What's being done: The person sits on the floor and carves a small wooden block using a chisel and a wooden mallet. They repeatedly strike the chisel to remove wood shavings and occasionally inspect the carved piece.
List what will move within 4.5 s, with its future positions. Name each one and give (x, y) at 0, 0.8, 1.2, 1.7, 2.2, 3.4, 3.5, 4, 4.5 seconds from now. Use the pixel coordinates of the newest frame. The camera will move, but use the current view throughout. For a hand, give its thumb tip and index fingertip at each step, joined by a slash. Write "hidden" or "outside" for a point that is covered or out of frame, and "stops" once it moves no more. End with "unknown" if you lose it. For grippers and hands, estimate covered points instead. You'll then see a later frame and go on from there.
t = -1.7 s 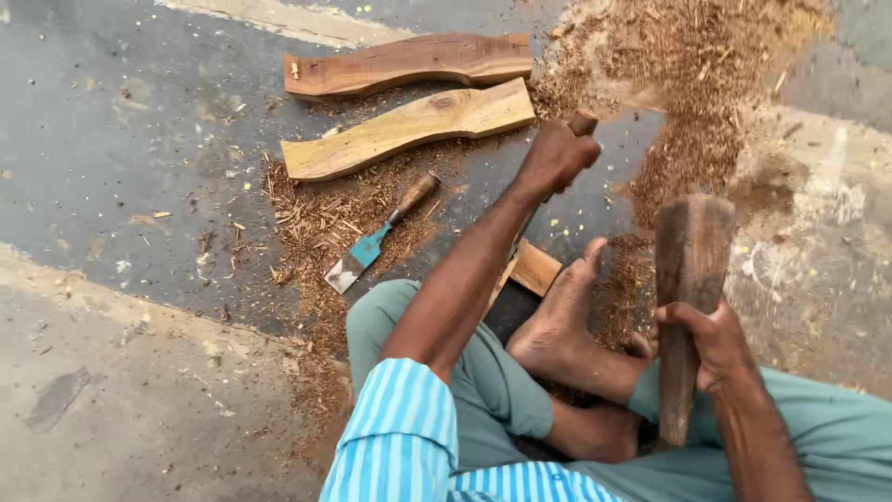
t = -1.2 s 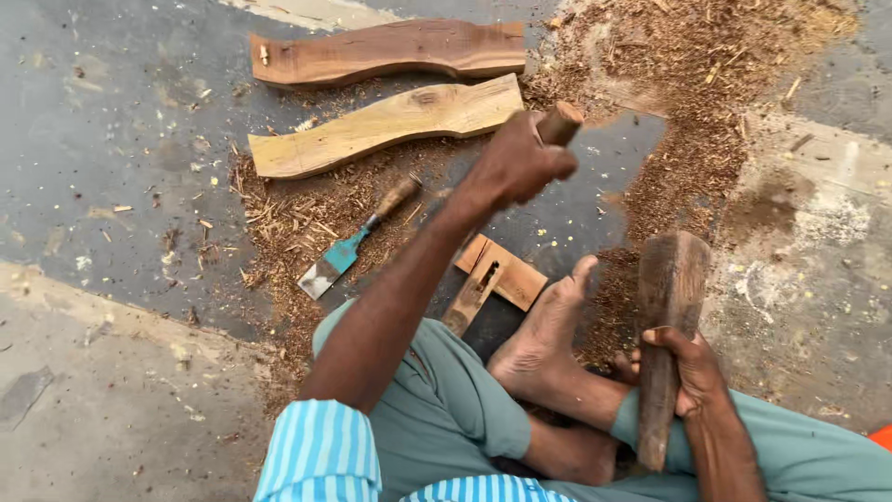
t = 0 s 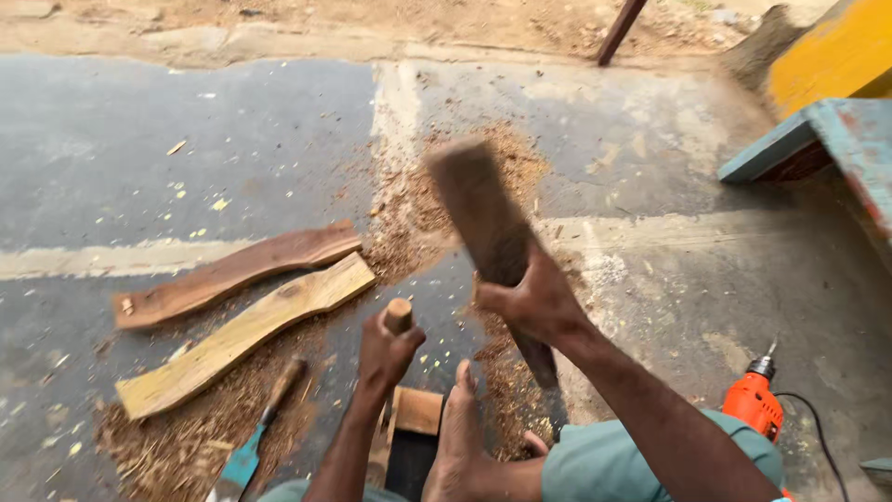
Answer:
wooden mallet: (495, 244) (548, 375) (557, 393) (558, 390) (558, 382) (445, 377) (512, 335) (522, 355) (535, 398)
narrow dark-bladed chisel with wooden handle: (393, 346) (407, 315) (410, 313) (382, 358) (353, 411) (372, 407) (387, 407) (401, 387) (324, 379)
left hand: (423, 335)/(415, 334) (425, 299)/(415, 307) (433, 307)/(429, 310) (406, 337)/(397, 337) (386, 389)/(375, 392) (407, 392)/(398, 373) (410, 377)/(401, 363) (435, 368)/(423, 359) (346, 367)/(320, 348)
right hand: (479, 304)/(504, 221) (537, 396)/(538, 363) (542, 408)/(542, 390) (554, 407)/(552, 397) (551, 396)/(550, 389) (505, 397)/(469, 313) (529, 391)/(519, 292) (511, 381)/(517, 365) (521, 406)/(523, 382)

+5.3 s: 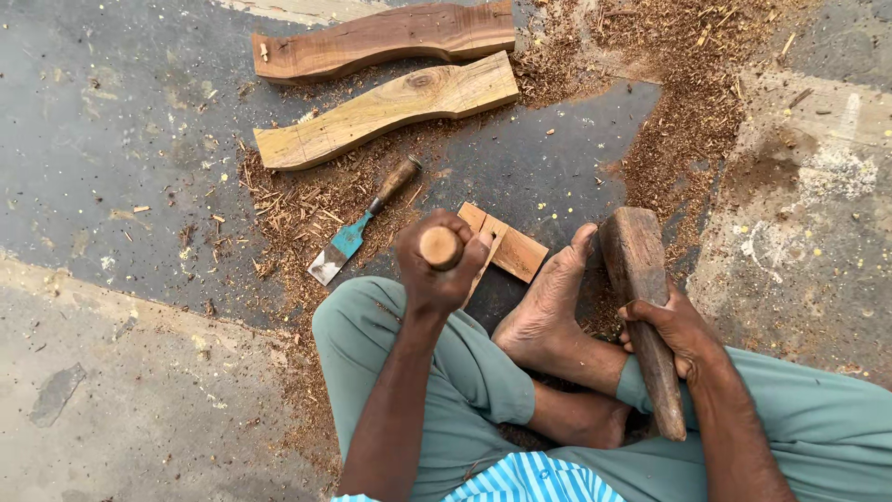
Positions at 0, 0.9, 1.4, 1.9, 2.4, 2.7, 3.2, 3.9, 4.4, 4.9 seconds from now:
wooden mallet: (645, 307) (640, 309) (611, 234) (536, 315) (509, 267) (519, 155) (584, 197) (588, 199) (660, 122) (561, 186)
narrow dark-bladed chisel with wooden handle: (447, 251) (464, 288) (441, 281) (439, 256) (437, 234) (435, 222) (460, 213) (477, 209) (487, 196) (471, 234)
left hand: (479, 244)/(463, 254) (484, 266)/(474, 274) (479, 256)/(465, 261) (477, 250)/(460, 249) (467, 224)/(446, 219) (469, 206)/(450, 202) (498, 193)/(482, 190) (517, 178)/(497, 170) (518, 163)/(502, 169) (512, 227)/(496, 223)
right hand: (628, 309)/(638, 277) (625, 316)/(642, 281) (633, 325)/(661, 186) (576, 388)/(568, 240) (536, 297)/(510, 208) (545, 263)/(569, 108) (566, 242)/(529, 138) (584, 236)/(543, 116) (610, 241)/(650, 104) (604, 260)/(631, 129)

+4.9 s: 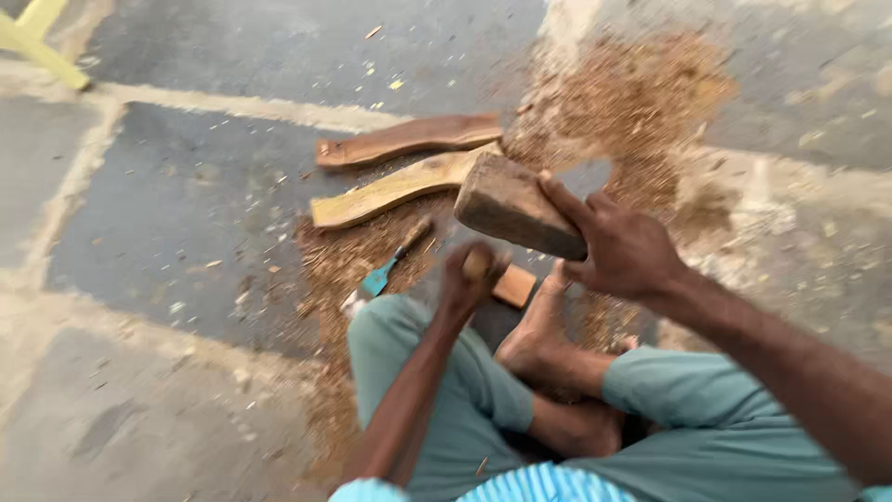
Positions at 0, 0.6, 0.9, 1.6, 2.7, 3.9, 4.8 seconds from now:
wooden mallet: (532, 213) (634, 323) (635, 333) (639, 326) (631, 328) (681, 359) (662, 353)
narrow dark-bladed chisel with wooden handle: (475, 271) (510, 208) (475, 280) (450, 265) hidden (434, 256) (434, 256)
wide teal-bladed chisel with wooden handle: (390, 264) (390, 264) (390, 264) (390, 264) (451, 203) (479, 218) (484, 219)
left hand: (506, 259)/(494, 257) (528, 203)/(522, 206) (503, 264)/(495, 269) (469, 233)/(449, 216) (483, 215)/(472, 204) (523, 217)/(517, 206) (527, 229)/(520, 221)
right hand: (572, 267)/(573, 171) (618, 324)/(620, 325) (622, 331)/(626, 327) (623, 331)/(633, 318) (606, 350)/(627, 315) (652, 396)/(664, 355) (633, 402)/(640, 348)

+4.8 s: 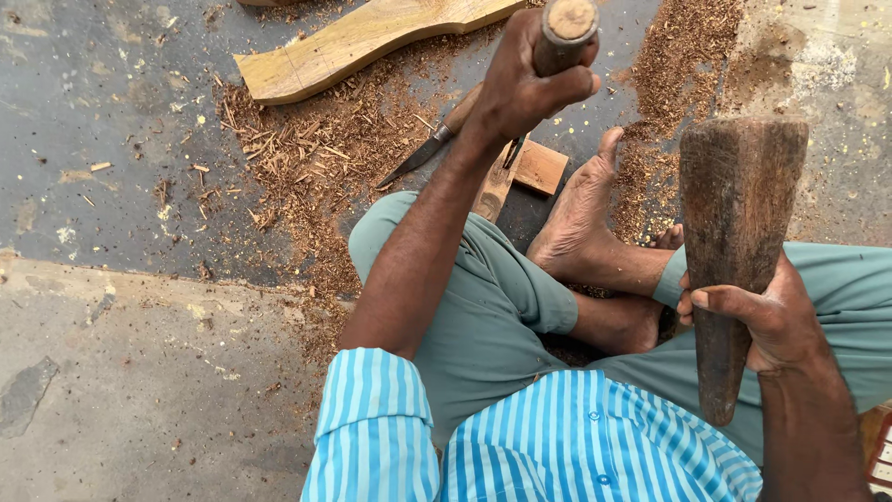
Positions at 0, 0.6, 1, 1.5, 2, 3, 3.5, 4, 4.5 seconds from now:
wooden mallet: (734, 244) (851, 105) (875, 7) (699, 30) (672, 91) (862, 159) outside outside outside
wide teal-bladed chisel with wooden handle: (544, 77) (545, 114) (537, 123) (527, 93) (535, 109) (541, 92) (529, 96) (493, 140) (495, 143)
left hand: (596, 90)/(582, 78) (587, 124)/(574, 109) (575, 135)/(560, 123) (574, 118)/(569, 95) (580, 130)/(594, 92) (598, 102)/(571, 100) (570, 118)/(551, 109) (540, 152)/(521, 142) (542, 153)/(527, 141)
right hand: (700, 302)/(696, 238) (736, 215)/(785, 107) (754, 123)/outside (739, 128)/outside (725, 175)/(754, 16) (786, 249)/(825, 212) (787, 206)/(825, 162) (787, 138)/(845, 52) (749, 141)/(824, 10)

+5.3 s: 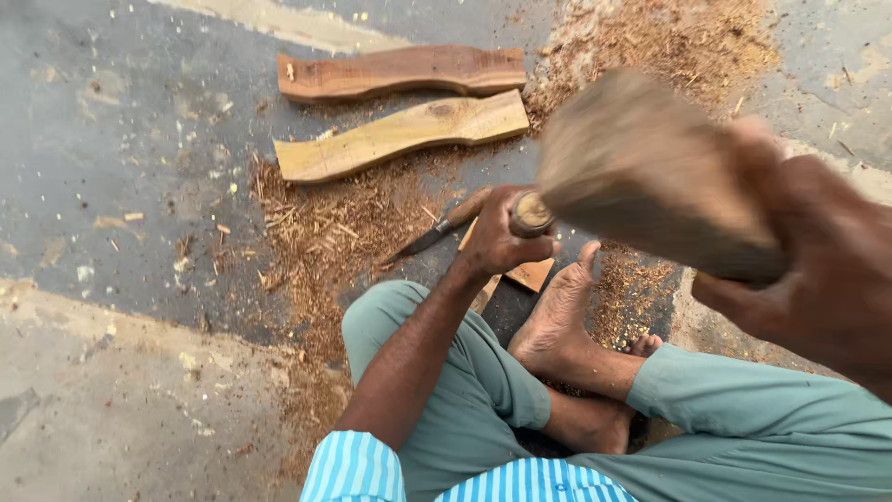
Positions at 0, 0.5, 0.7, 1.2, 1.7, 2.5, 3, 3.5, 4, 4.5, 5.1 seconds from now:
wooden mallet: (669, 181) (660, 223) (644, 239) (710, 328) (711, 354) (806, 330) (845, 339) (802, 210) (639, 202) (618, 195) (701, 256)
wide teal-bladed chisel with wooden handle: (521, 226) (539, 244) (531, 234) (504, 199) (522, 226) (577, 240) (574, 245) (560, 229) (518, 223) (520, 208) (521, 210)
left hand: (553, 248)/(552, 225) (570, 265)/(577, 230) (569, 260)/(577, 224) (543, 212)/(523, 179) (566, 219)/(535, 220) (615, 263)/(612, 243) (636, 251)/(621, 237) (606, 239)/(598, 227) (556, 231)/(543, 220) (561, 204)/(549, 195) (556, 200)/(534, 205)
right hand: (672, 275)/(690, 157) (679, 314)/(676, 201) (673, 312)/(696, 189) (682, 361)/(731, 290) (672, 400)/(721, 329) (742, 379)/(783, 342) (812, 360)/(804, 371) (702, 301)/(741, 203) (634, 289)/(682, 184) (629, 292)/(667, 176) (678, 343)/(782, 231)

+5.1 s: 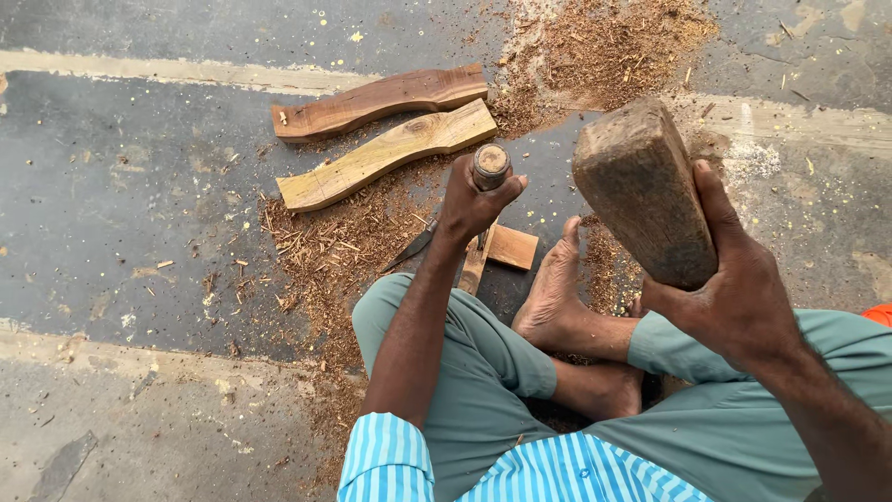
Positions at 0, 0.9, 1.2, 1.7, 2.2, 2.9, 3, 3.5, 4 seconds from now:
wooden mallet: (652, 202) (565, 189) (590, 195) (630, 286) (618, 282) (619, 281) (622, 281) (628, 280) (650, 257)
narrow dark-bladed chisel with wooden handle: (421, 240) (421, 240) (421, 240) (421, 240) (421, 240) (428, 229) (428, 228) (501, 198) (500, 206)
wide teal-bladed chisel with wooden handle: (486, 191) (483, 214) (479, 244) (372, 243) stops
left hand: (524, 183)/(506, 191) (528, 204)/(524, 179) (516, 230)/(505, 227) (429, 208)/(408, 199) (421, 185)/(419, 184) (462, 220)/(448, 211) (453, 212)/(444, 203) (543, 184)/(524, 181) (542, 187)/(526, 192)
right hand: (650, 285)/(714, 165) (603, 240)/(608, 132) (613, 268)/(629, 175) (617, 290)/(625, 273) (603, 283)/(608, 269) (603, 280)/(609, 272) (603, 280)/(609, 273) (609, 278)/(620, 265) (632, 272)/(648, 232)

